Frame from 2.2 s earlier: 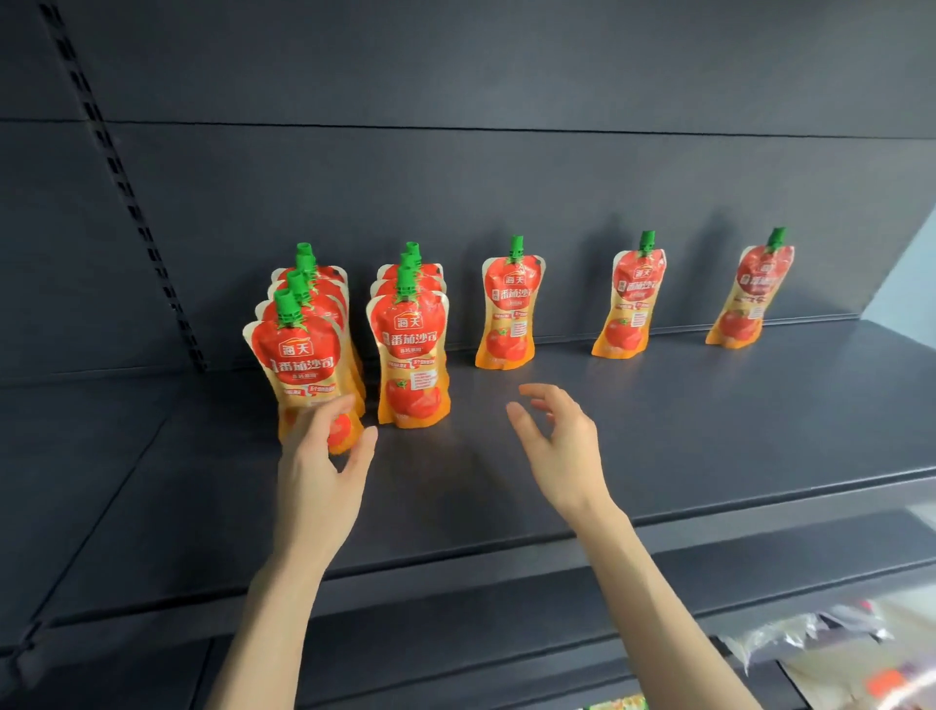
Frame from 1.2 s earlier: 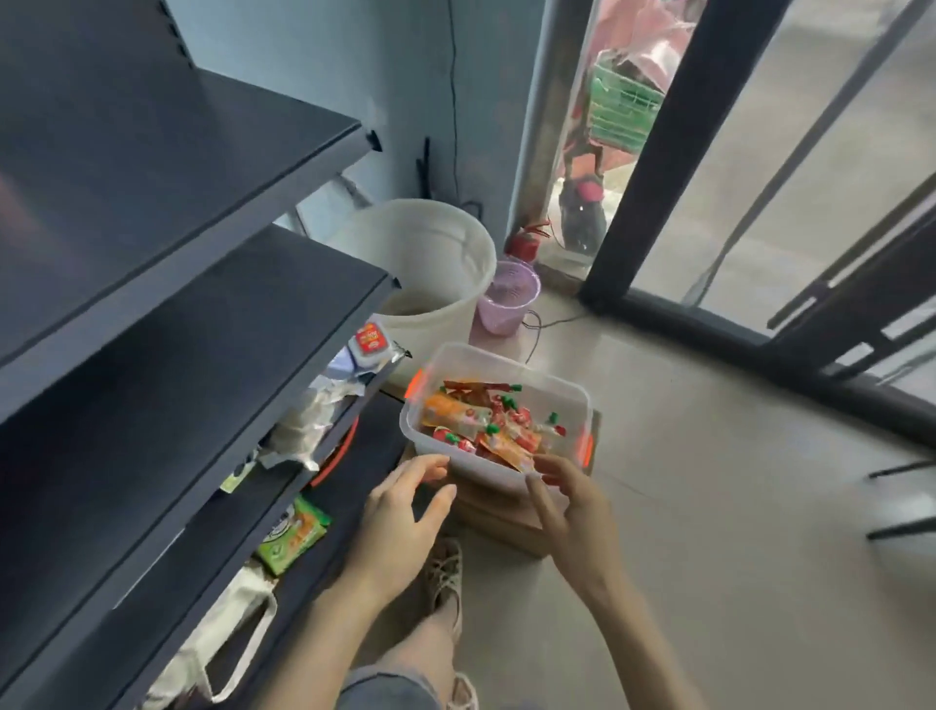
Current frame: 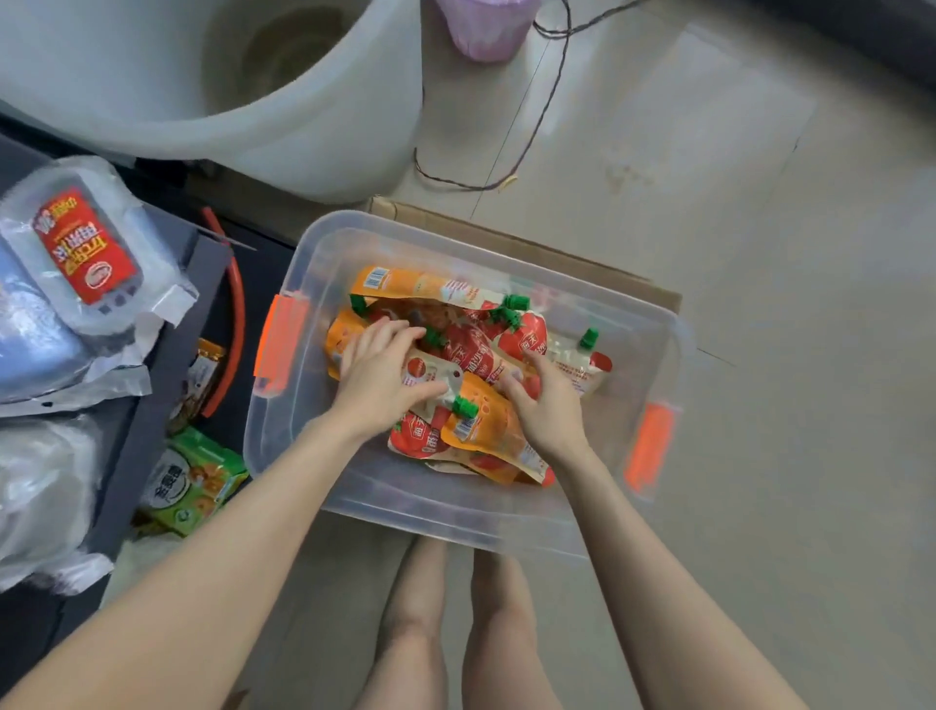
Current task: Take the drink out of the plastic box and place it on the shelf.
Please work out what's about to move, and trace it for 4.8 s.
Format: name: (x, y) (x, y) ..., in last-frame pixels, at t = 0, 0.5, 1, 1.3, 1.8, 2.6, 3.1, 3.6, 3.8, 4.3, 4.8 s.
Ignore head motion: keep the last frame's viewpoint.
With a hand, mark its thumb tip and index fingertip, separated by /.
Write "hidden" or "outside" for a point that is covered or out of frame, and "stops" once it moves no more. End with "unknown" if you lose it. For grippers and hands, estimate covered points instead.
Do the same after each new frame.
red ketchup pouch with green cap: (407, 369) (413, 365) (402, 372) (353, 548) hidden hidden hidden hidden hidden hidden hidden
red ketchup pouch with green cap: (483, 356) (489, 355) (540, 394) (498, 542) hidden hidden hidden hidden hidden hidden hidden
left hand: (444, 375)/(422, 324) (456, 360)/(416, 348) (422, 313)/(419, 317) (368, 509)/(388, 460) unknown
right hand: (501, 373)/(518, 349) (500, 360)/(511, 381) (561, 391)/(559, 408) (506, 543)/(517, 535) unknown

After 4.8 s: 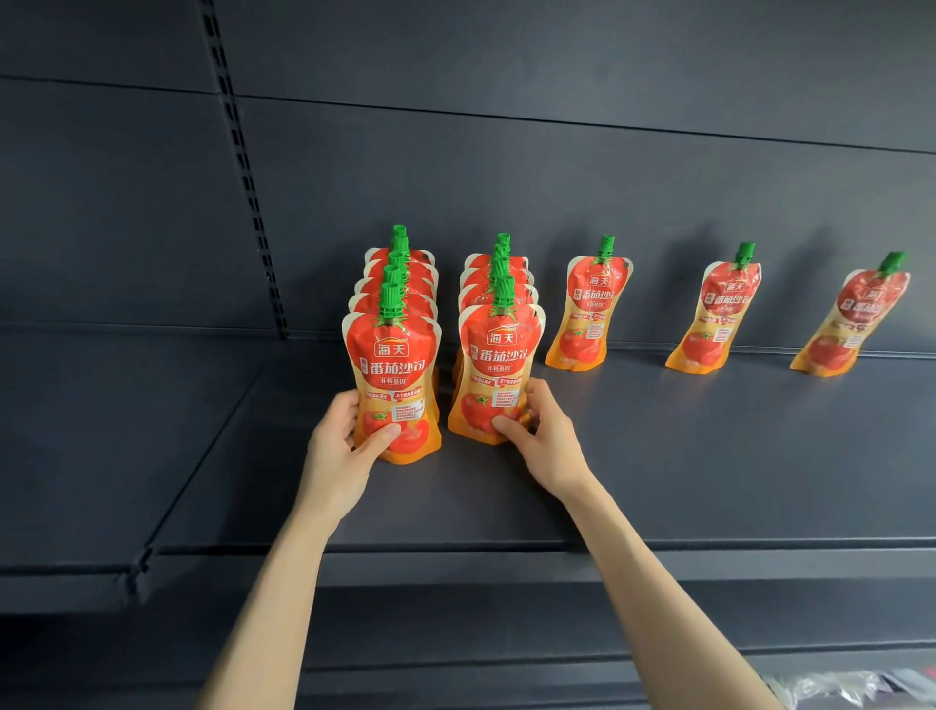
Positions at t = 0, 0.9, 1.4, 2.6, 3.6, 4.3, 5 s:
left hand: (401, 422)/(382, 389) (412, 459)/(406, 426) (889, 689)/(909, 663) outside outside outside outside
right hand: (494, 412)/(507, 383) (571, 447)/(575, 421) outside outside outside outside outside

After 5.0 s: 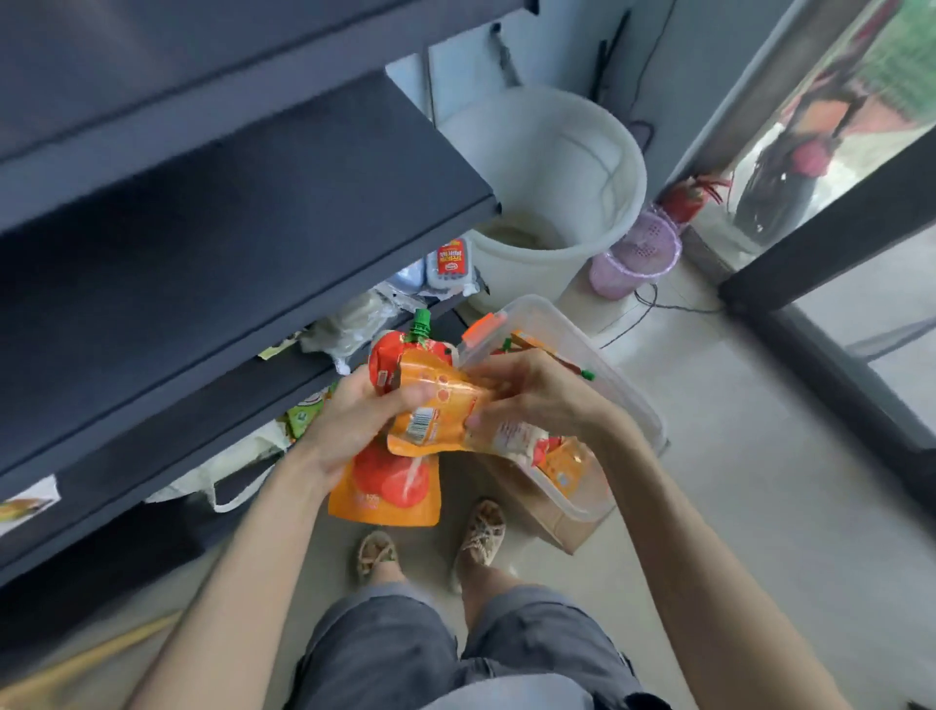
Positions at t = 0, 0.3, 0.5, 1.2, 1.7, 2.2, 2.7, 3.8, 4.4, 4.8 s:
red ketchup pouch with green cap: (389, 447) (143, 526) outside hidden hidden outside outside outside stops
red ketchup pouch with green cap: (461, 414) (217, 406) outside outside outside outside outside outside outside outside
left hand: (439, 392)/(440, 370) (121, 446)/(139, 406) outside unknown
right hand: (468, 422)/(454, 383) (230, 411)/(351, 310) outside unknown

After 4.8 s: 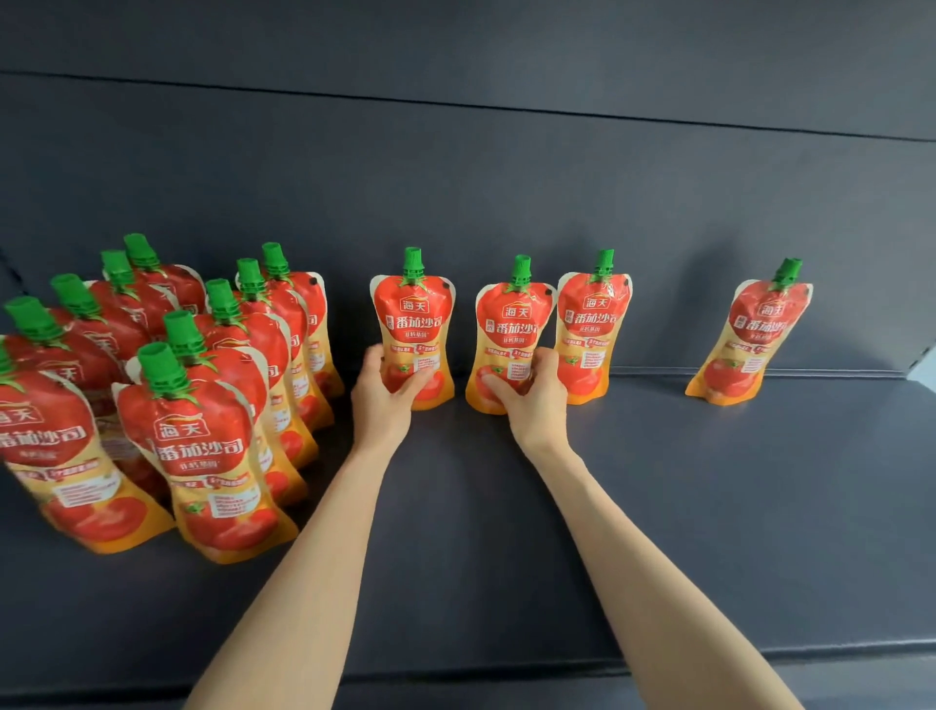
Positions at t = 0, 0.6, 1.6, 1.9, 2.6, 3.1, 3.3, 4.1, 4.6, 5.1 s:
red ketchup pouch with green cap: (588, 334) (588, 334) (588, 334) (588, 334) (588, 330) (606, 339) (613, 342) (619, 348) stops
red ketchup pouch with green cap: (750, 340) (750, 340) (750, 340) (750, 340) (753, 336) (723, 342) stops
left hand: (429, 364)/(395, 343) (423, 369)/(391, 343) (427, 374)/(387, 340) (426, 377)/(406, 367) (614, 361)/(552, 333) (626, 361)/(591, 348) (632, 368)/(599, 346) (643, 408)/(611, 373) outside outside
right hand: (487, 374)/(520, 357) (498, 378)/(532, 354) (500, 382)/(536, 357) (569, 375)/(577, 373) (714, 375)/(767, 353) (697, 371)/(709, 357) (691, 370)/(704, 356) (768, 412)/(778, 392) outside outside

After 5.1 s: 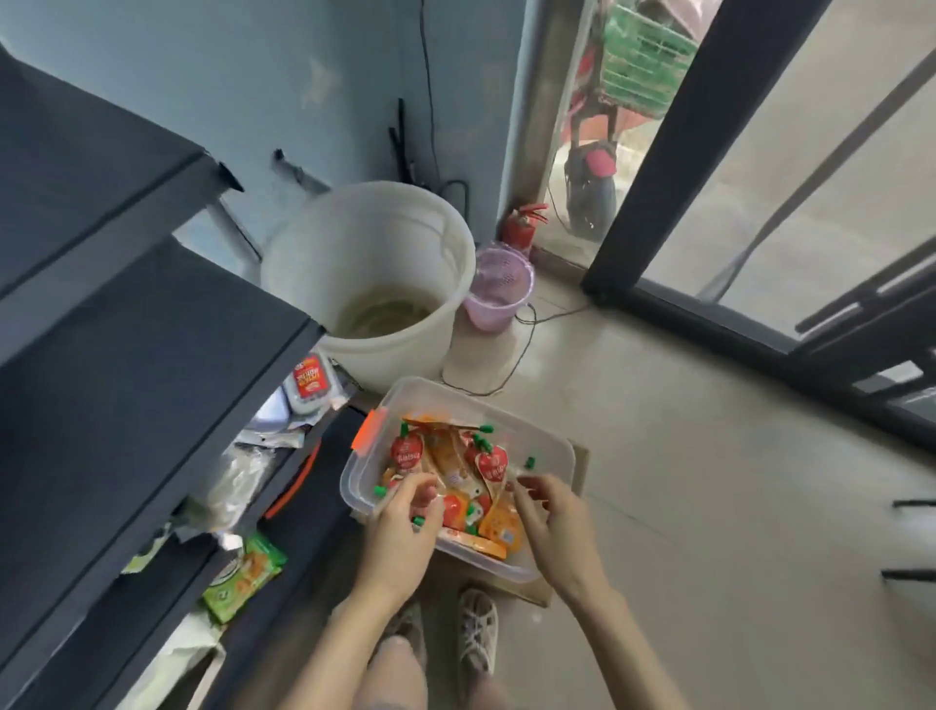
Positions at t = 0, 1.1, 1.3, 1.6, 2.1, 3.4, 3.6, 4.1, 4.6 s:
red ketchup pouch with green cap: (491, 468) (490, 457) (486, 451) (466, 458) (345, 557) hidden hidden hidden hidden
red ketchup pouch with green cap: hidden (508, 508) (505, 505) (500, 507) (423, 512) outside outside outside outside
left hand: (440, 501)/(444, 483) (488, 458)/(487, 461) (482, 456)/(484, 461) (458, 439)/(466, 447) (307, 475)/(320, 480) unknown
right hand: (512, 485)/(508, 477) (503, 482)/(518, 487) (500, 479)/(511, 484) (495, 474)/(496, 477) (386, 501)/(391, 494) unknown

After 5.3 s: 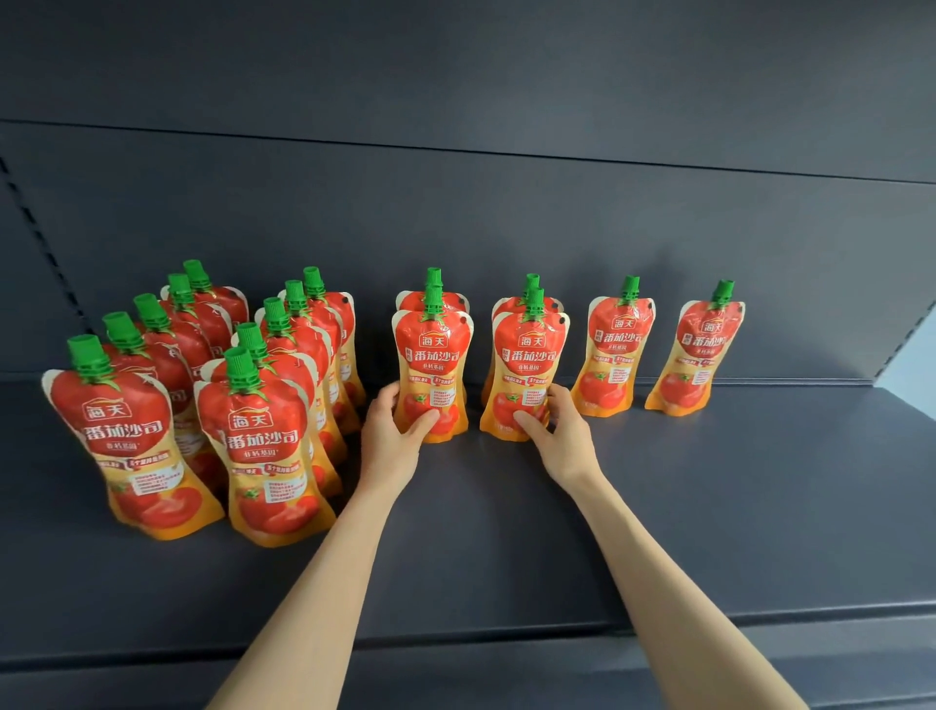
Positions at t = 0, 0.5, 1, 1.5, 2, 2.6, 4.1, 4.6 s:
left hand: (437, 406)/(407, 379) (527, 468)/(516, 431) outside outside outside outside outside outside
right hand: (516, 409)/(534, 386) (634, 477)/(637, 457) outside outside outside outside outside outside

